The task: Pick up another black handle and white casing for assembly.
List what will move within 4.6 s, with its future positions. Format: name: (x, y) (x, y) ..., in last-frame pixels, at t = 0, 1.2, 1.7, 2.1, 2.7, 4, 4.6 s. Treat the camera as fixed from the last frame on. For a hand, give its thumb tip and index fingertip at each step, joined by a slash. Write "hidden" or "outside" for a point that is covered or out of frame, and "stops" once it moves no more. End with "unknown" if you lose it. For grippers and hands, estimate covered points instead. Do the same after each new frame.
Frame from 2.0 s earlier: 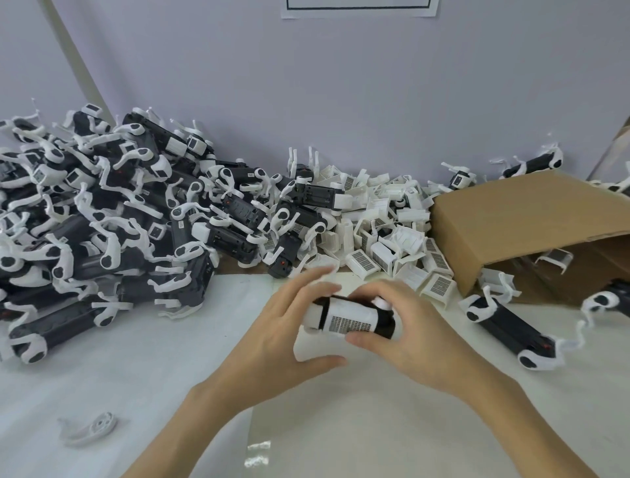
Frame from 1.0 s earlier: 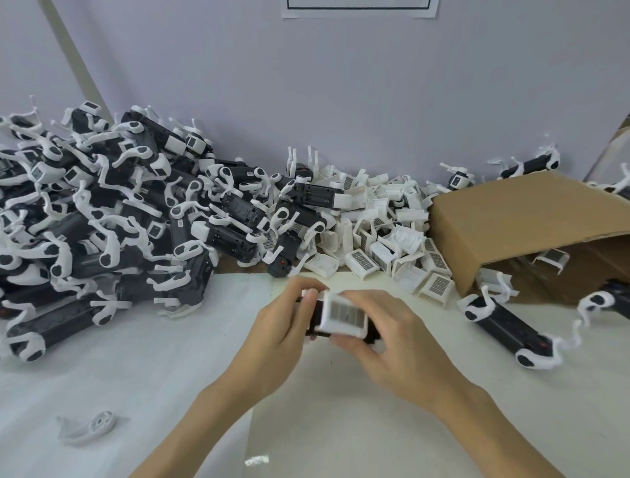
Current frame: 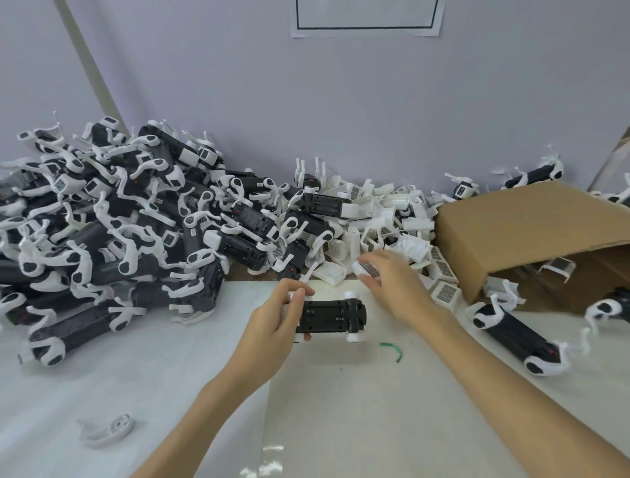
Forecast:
black handle body with white legs: (325, 316) (329, 318) (336, 328) (336, 329) (337, 330) (335, 317) (348, 309)
white vented casing: (366, 268) (329, 317) (340, 330) (339, 334) (340, 333) (337, 307) (351, 308)
left hand: (297, 292)/(311, 299) (316, 292)/(321, 297) (334, 333)/(330, 309) (331, 324)/(331, 307) (334, 328)/(335, 303) (331, 322)/(329, 303) (337, 334)/(331, 286)
right hand: (361, 274)/(360, 258) (331, 336)/(330, 307) (334, 341)/(329, 316) (341, 331)/(329, 310) (341, 329)/(332, 309) (342, 332)/(335, 297) (347, 318)/(358, 260)

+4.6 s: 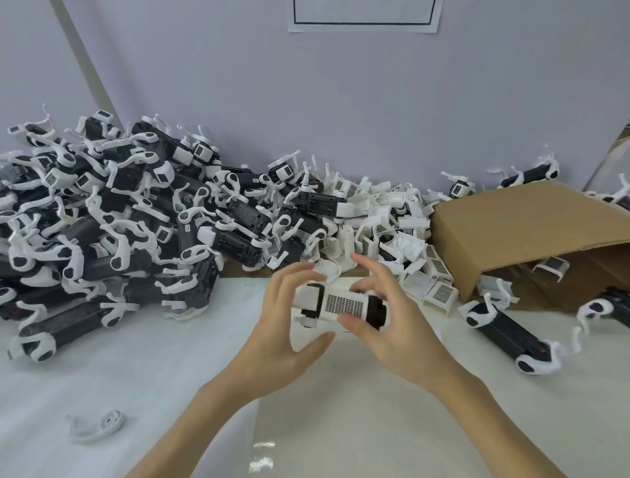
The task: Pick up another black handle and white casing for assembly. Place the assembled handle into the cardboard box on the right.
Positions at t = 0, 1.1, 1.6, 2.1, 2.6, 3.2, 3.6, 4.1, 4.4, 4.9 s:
black handle body with white legs: (341, 306) (322, 301) (330, 312) (611, 123) hidden hidden hidden hidden hidden hidden
black handle body with white legs: (320, 204) (320, 204) (320, 204) (320, 204) (332, 205) (317, 199) (353, 294) (354, 302) (347, 303) (355, 293)
left hand: (330, 331)/(324, 283) (337, 316)/(314, 284) (294, 280)/(309, 298) (290, 298)/(298, 295) (343, 230)/(347, 199) (337, 212)/(319, 191) (357, 312)/(349, 283) (337, 291)/(321, 265) (329, 288)/(329, 284) (335, 321)/(330, 275)
right hand: (340, 315)/(352, 258) (350, 310)/(332, 286) (333, 337)/(327, 300) (455, 245)/(428, 241) (400, 279)/(382, 281) (397, 283)/(380, 286) (378, 280)/(363, 281) (380, 288)/(363, 298) (370, 289)/(360, 289) (408, 263)/(361, 282)

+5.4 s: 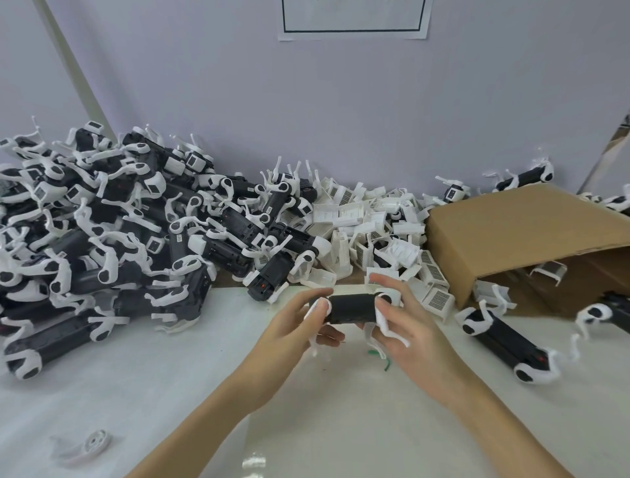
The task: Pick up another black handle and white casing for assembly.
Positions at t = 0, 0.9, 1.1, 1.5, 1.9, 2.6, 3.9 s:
black handle body with white legs: (352, 309) (341, 293) (345, 299) (341, 300) (346, 307) (345, 322) (334, 304)
left hand: (328, 306)/(335, 291) (324, 311)/(325, 290) (335, 317)/(335, 294) (303, 287)/(337, 293) (324, 290)/(339, 300) (358, 356)/(341, 291) (313, 302)/(306, 282)
right hand: (376, 301)/(366, 278) (366, 320)/(346, 284) (344, 326)/(344, 294) (359, 323)/(351, 293) (358, 328)/(350, 297) (358, 344)/(346, 290) (368, 302)/(357, 286)

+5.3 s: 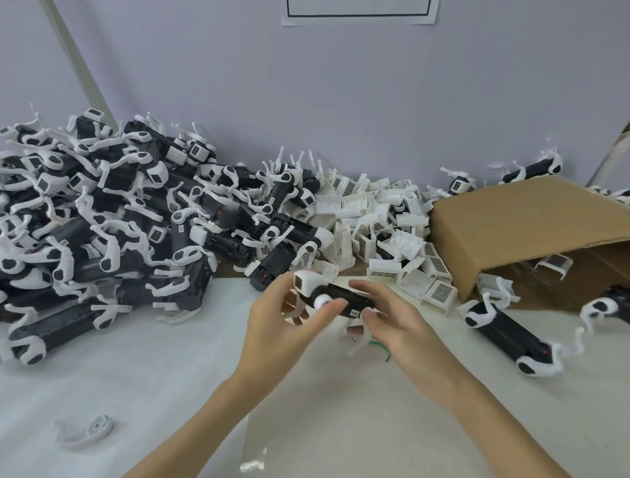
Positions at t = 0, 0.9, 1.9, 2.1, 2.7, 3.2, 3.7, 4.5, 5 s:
black handle body with white legs: (337, 299) (320, 304) (324, 308) (325, 308) (333, 314) (341, 324) (336, 323) stops
white vented casing: (384, 268) (378, 266) (376, 294) (376, 291) (337, 312) (342, 323) (336, 330) stops
left hand: (341, 300)/(326, 291) (327, 315)/(296, 267) (330, 320)/(310, 288) (332, 321)/(311, 286) (340, 341)/(319, 291) (348, 349)/(330, 290) (333, 325)/(330, 296) (334, 329)/(327, 306) (326, 316)/(327, 287)
right hand: (364, 311)/(351, 287) (388, 273)/(367, 243) (377, 297)/(369, 266) (383, 300)/(369, 264) (344, 306)/(333, 290) (345, 314)/(337, 303) (334, 334)/(335, 303) (337, 335)/(336, 305) (336, 327)/(340, 313)

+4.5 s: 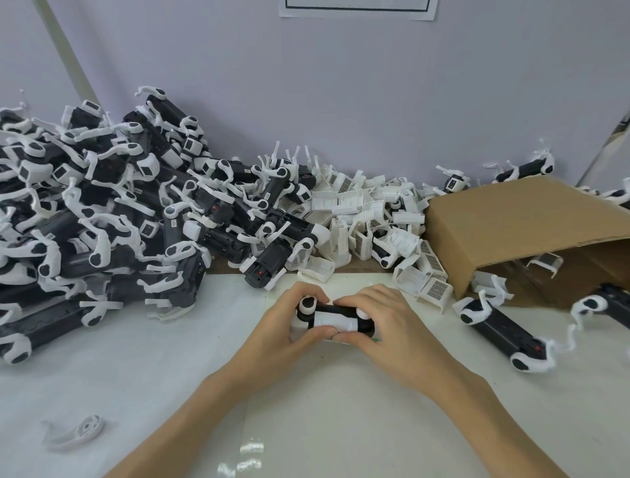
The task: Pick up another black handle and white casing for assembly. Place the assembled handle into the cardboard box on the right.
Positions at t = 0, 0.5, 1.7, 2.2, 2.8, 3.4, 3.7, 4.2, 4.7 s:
black handle body with white legs: (334, 319) (330, 318) (334, 310) (332, 309) (342, 302) (342, 309) (336, 308) (344, 322) (352, 292)
white vented casing: (335, 324) (333, 325) (334, 299) (335, 300) (357, 294) (348, 309) (341, 311) (351, 318) (349, 287)
left hand: (332, 326)/(325, 303) (323, 313)/(325, 284) (332, 319)/(328, 296) (335, 319)/(322, 281) (305, 278)/(321, 270) (332, 315)/(322, 273) (324, 310)/(319, 287) (336, 325)/(331, 294) (301, 286)/(297, 256)
right hand: (334, 332)/(333, 302) (333, 324)/(337, 310) (340, 324)/(333, 290) (337, 326)/(335, 295) (348, 319)/(345, 292) (347, 320)/(351, 297) (338, 321)/(345, 297) (366, 287)/(351, 317) (355, 297)/(374, 310)

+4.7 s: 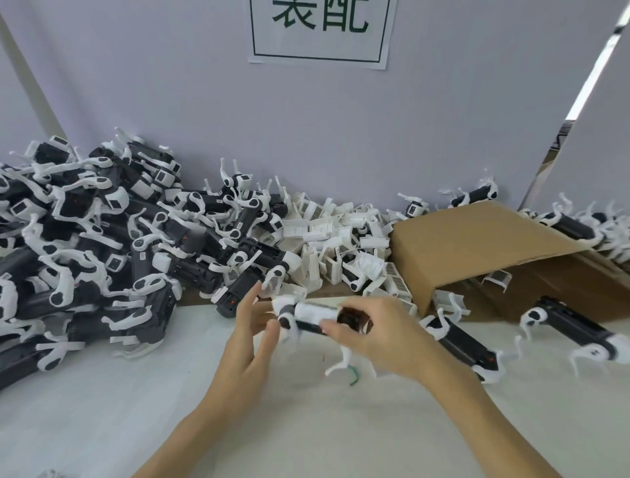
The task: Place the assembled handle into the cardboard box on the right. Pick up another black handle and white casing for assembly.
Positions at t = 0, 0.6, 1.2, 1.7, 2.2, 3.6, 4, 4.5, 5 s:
black handle body with white legs: (239, 291) (239, 291) (260, 297) (316, 325) (311, 316) (302, 310) (309, 320) (310, 321) (310, 333)
left hand: (271, 315)/(267, 285) (264, 330)/(260, 293) (224, 289)/(235, 274) (287, 313)/(282, 297) (286, 330)/(284, 293) (299, 336)/(303, 313) (303, 331)/(309, 309) (302, 335)/(297, 311) (294, 361)/(290, 309)
right hand: (323, 323)/(342, 334) (347, 294)/(332, 305) (328, 318)/(323, 305) (342, 298)/(328, 300) (326, 323)/(327, 283) (311, 339)/(307, 313) (324, 337)/(317, 313) (317, 339)/(318, 310) (323, 358)/(325, 307)

